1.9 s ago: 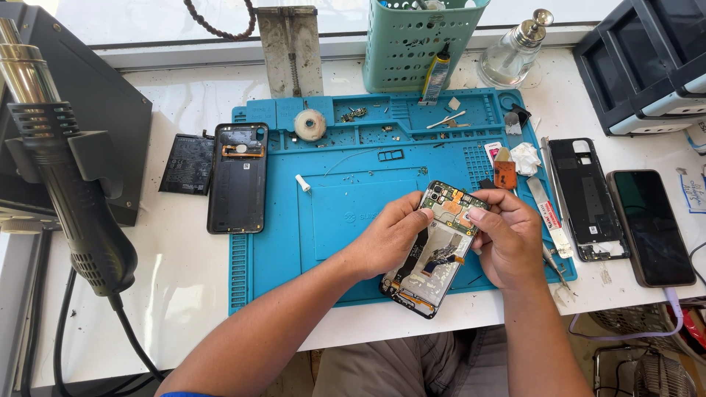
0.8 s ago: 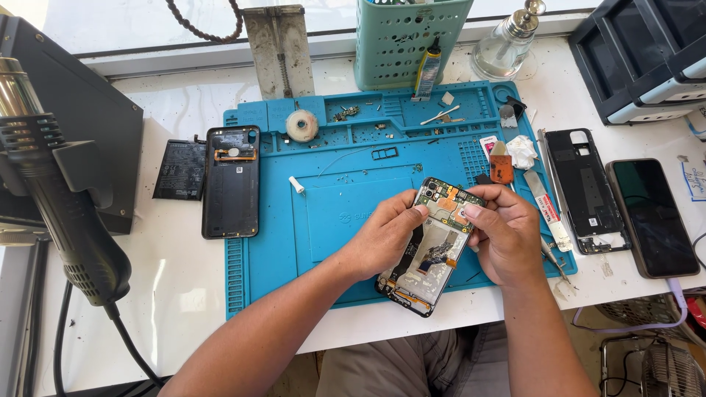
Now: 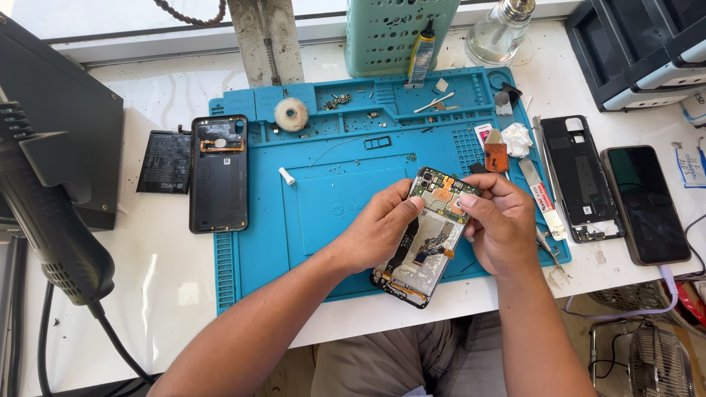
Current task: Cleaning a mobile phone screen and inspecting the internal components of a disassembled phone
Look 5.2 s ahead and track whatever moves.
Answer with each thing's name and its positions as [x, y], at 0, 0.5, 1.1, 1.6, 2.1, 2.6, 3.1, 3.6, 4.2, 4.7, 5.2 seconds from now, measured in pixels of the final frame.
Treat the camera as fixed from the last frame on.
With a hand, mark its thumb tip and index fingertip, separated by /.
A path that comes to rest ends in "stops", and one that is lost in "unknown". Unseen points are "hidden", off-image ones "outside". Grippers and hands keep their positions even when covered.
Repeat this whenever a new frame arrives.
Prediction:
left hand: [429, 201]/[447, 214] [430, 201]/[443, 219] [432, 200]/[441, 218] [424, 204]/[438, 215] [419, 205]/[434, 213] [425, 203]/[439, 217] [423, 199]/[438, 212] [425, 201]/[443, 213] [423, 192]/[423, 219] [422, 191]/[419, 220] [418, 188]/[428, 225]
right hand: [465, 196]/[462, 183] [466, 196]/[464, 184] [466, 197]/[466, 185] [467, 198]/[465, 185] [467, 199]/[465, 186] [466, 199]/[464, 185] [466, 199]/[465, 185] [467, 200]/[465, 186] [465, 205]/[463, 191] [461, 210]/[458, 195] [459, 214]/[454, 199]

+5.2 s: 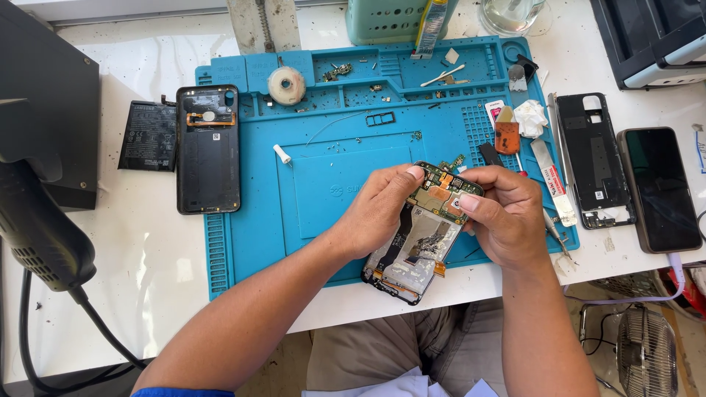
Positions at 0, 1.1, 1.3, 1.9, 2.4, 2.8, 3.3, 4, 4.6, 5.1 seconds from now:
disassembled phone with exposed circuit board: [422, 233] [425, 225] [429, 221] [429, 218] [424, 220] [426, 219] [421, 225] [411, 227] stops
left hand: [425, 170]/[434, 210] [428, 202]/[438, 207] [421, 221]/[450, 195] [445, 217]/[447, 188] [458, 199]/[446, 193] [457, 200]/[443, 194] [454, 206]/[435, 195] [443, 211]/[426, 195] [443, 218]/[426, 200] [449, 223]/[444, 207]
right hand: [466, 198]/[460, 182] [470, 186]/[465, 174] [476, 180]/[470, 168] [475, 177]/[469, 164] [469, 185]/[465, 170] [469, 186]/[465, 171] [465, 193]/[461, 176] [456, 203]/[452, 182] [458, 208]/[456, 189] [460, 199]/[455, 178]

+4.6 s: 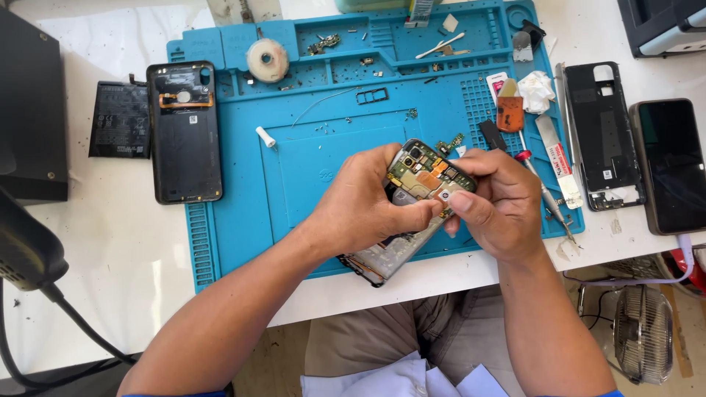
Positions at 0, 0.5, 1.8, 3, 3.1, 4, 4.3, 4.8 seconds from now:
disassembled phone with exposed circuit board: [406, 213] [408, 212] [400, 219] [391, 178] [389, 180] [380, 188] [377, 176] [382, 156]
left hand: [438, 205]/[420, 186] [445, 211]/[439, 193] [443, 225]/[444, 199] [406, 149]/[394, 135] [405, 153]/[394, 138] [402, 158]/[395, 148] [373, 137]/[377, 129] [355, 140]/[367, 111]
right hand: [455, 194]/[453, 173] [457, 184]/[452, 161] [449, 186]/[439, 164] [414, 137]/[404, 147] [413, 142]/[401, 148] [401, 159]/[387, 152] [406, 158]/[400, 133] [395, 156]/[400, 124]

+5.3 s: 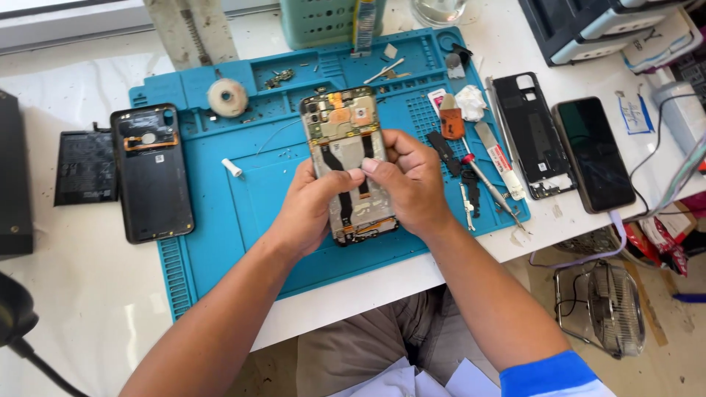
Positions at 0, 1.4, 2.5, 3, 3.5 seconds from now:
disassembled phone with exposed circuit board: [351, 167] [348, 166] [332, 158] [318, 157] [310, 143]
flat black phone battery: [87, 167] [83, 170] [35, 168] [86, 153] [291, 201]
left hand: [363, 172]/[368, 154] [334, 141]/[369, 135] [319, 134]/[353, 130] [293, 128]/[343, 125] [287, 133]/[330, 114]
right hand: [363, 157]/[359, 144] [72, 227]/[43, 187] [65, 150]/[27, 134] [94, 150]/[84, 125] [310, 236]/[303, 222]

